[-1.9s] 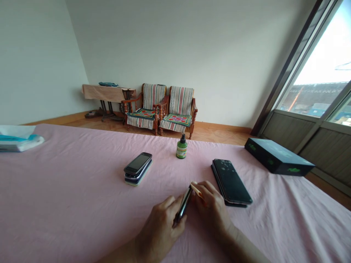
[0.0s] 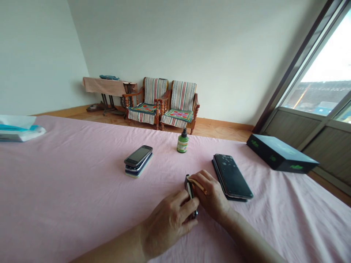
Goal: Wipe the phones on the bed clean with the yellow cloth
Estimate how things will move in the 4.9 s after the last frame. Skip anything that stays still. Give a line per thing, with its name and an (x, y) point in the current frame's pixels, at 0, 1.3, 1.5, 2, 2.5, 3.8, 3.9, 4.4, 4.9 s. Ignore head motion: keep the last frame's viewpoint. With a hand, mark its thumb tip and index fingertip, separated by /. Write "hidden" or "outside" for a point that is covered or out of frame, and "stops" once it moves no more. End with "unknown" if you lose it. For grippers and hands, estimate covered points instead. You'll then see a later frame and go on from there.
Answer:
yellow cloth: (196, 184) (198, 187) (201, 187) (203, 209) (206, 202) (193, 205) (196, 201) (199, 193) (193, 197)
silver keypad phone: (191, 196) (192, 196) (194, 196) (191, 200) (188, 197) (187, 188) (185, 188) (184, 183) (180, 192)
left hand: (194, 223)/(203, 207) (191, 222)/(200, 199) (190, 220)/(192, 181) (192, 221)/(194, 180) (189, 210)/(198, 193) (187, 195)/(194, 183) (187, 194)/(194, 183) (183, 188)/(187, 174) (177, 186)/(176, 174)
right hand: (193, 184)/(187, 183) (197, 186)/(191, 188) (199, 187)/(192, 189) (201, 209)/(193, 217) (206, 201)/(198, 203) (197, 204)/(183, 187) (200, 199)/(187, 182) (200, 192)/(189, 178) (196, 199)/(185, 200)

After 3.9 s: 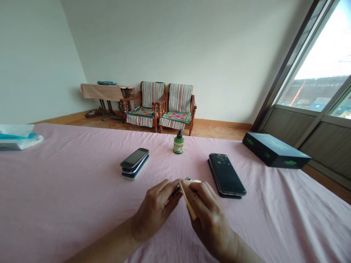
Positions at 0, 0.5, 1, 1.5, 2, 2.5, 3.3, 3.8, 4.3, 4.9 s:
yellow cloth: (188, 199) (192, 192) (188, 196) (189, 197) (195, 189) (194, 187) (187, 188) stops
silver keypad phone: (179, 188) (178, 183) (175, 192) (176, 199) (178, 193) (184, 199) stops
left hand: (181, 193)/(187, 182) (177, 187)/(180, 173) (171, 186)/(170, 175) (170, 204)/(177, 186) (182, 210)/(178, 188) (183, 219)/(186, 215) (184, 217)/(185, 219) stops
right hand: (192, 197)/(179, 181) (193, 191)/(182, 177) (190, 198)/(180, 199) (190, 197)/(181, 199) (195, 188)/(186, 186) (194, 186)/(186, 179) (188, 187)/(186, 194) (185, 189)/(181, 193) (186, 188)/(180, 191) (186, 189)/(183, 195)

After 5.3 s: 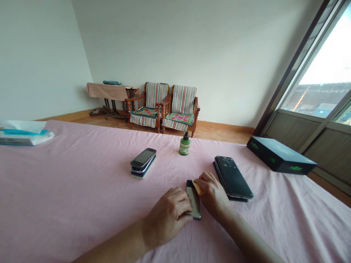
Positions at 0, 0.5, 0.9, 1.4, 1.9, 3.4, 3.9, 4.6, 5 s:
yellow cloth: (198, 188) (200, 194) (195, 191) (194, 191) (200, 220) (201, 203) (196, 198) stops
left hand: (192, 219)/(192, 219) (194, 219)/(193, 220) (194, 219)/(193, 220) (193, 218)/(193, 218) (188, 216)/(194, 202) (193, 218)/(197, 198) stops
right hand: (201, 188)/(195, 192) (199, 190)/(195, 196) (194, 190)/(191, 195) (192, 190)/(188, 193) (194, 210)/(188, 218) (200, 201)/(196, 209) (199, 198)/(193, 200) stops

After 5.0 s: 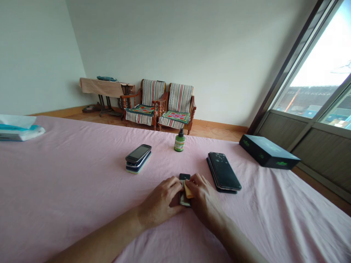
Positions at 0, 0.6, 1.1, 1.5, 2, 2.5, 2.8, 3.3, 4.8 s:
right hand: (190, 191)/(185, 192) (187, 189)/(184, 193) (189, 184)/(187, 189) (188, 184)/(185, 189) (192, 184)/(189, 189) (190, 184)/(186, 189) (189, 184)/(186, 189) (186, 185)/(179, 186) (187, 187)/(183, 188)

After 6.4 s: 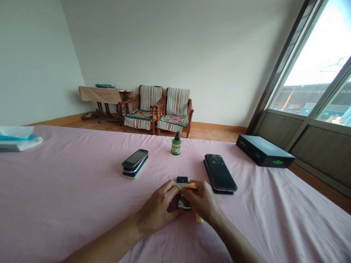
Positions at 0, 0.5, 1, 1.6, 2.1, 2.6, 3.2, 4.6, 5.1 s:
yellow cloth: (191, 190) (190, 199) (192, 199) (196, 211) (199, 211) (206, 204) (204, 207) (200, 212) (199, 210)
silver keypad phone: (183, 194) (176, 184) (171, 186) (171, 188) (178, 185) (197, 174) stops
small black touchscreen phone: (135, 158) (135, 158) (135, 158) (135, 158) (135, 158) (135, 158) (135, 158) (171, 187) (174, 193)
left hand: (182, 212)/(188, 197) (178, 197)/(180, 174) (174, 194)/(175, 177) (168, 204)/(176, 172) (179, 203)/(187, 167) (200, 190)/(201, 160) (178, 165)/(178, 149) (172, 198)/(173, 177) (175, 220)/(176, 168)
right hand: (188, 191)/(186, 197) (188, 186)/(184, 187) (191, 185)/(189, 188) (197, 202)/(193, 205) (198, 200)/(196, 205) (206, 191)/(203, 198) (202, 193)/(199, 201) (196, 198)/(194, 209) (198, 196)/(194, 203)

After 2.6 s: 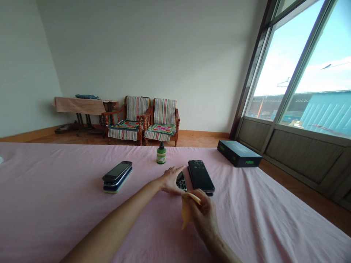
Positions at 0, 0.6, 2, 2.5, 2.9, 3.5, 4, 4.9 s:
yellow cloth: (187, 208) (185, 211) (181, 216) (181, 215) (172, 195) (170, 210) (171, 217) (165, 195)
small black touchscreen phone: (117, 171) (117, 171) (155, 196) (157, 202) (158, 207) stops
left hand: (185, 197)/(185, 167) (163, 174)/(163, 158) (156, 208)/(157, 187) (158, 229)/(160, 177) (157, 235)/(161, 191) stops
right hand: (186, 195)/(184, 203) (183, 197)/(181, 206) (178, 204)/(177, 215) (179, 201)/(177, 209) (173, 187)/(167, 186) (170, 203)/(162, 210) (166, 211)/(163, 223) (168, 192)/(160, 197)

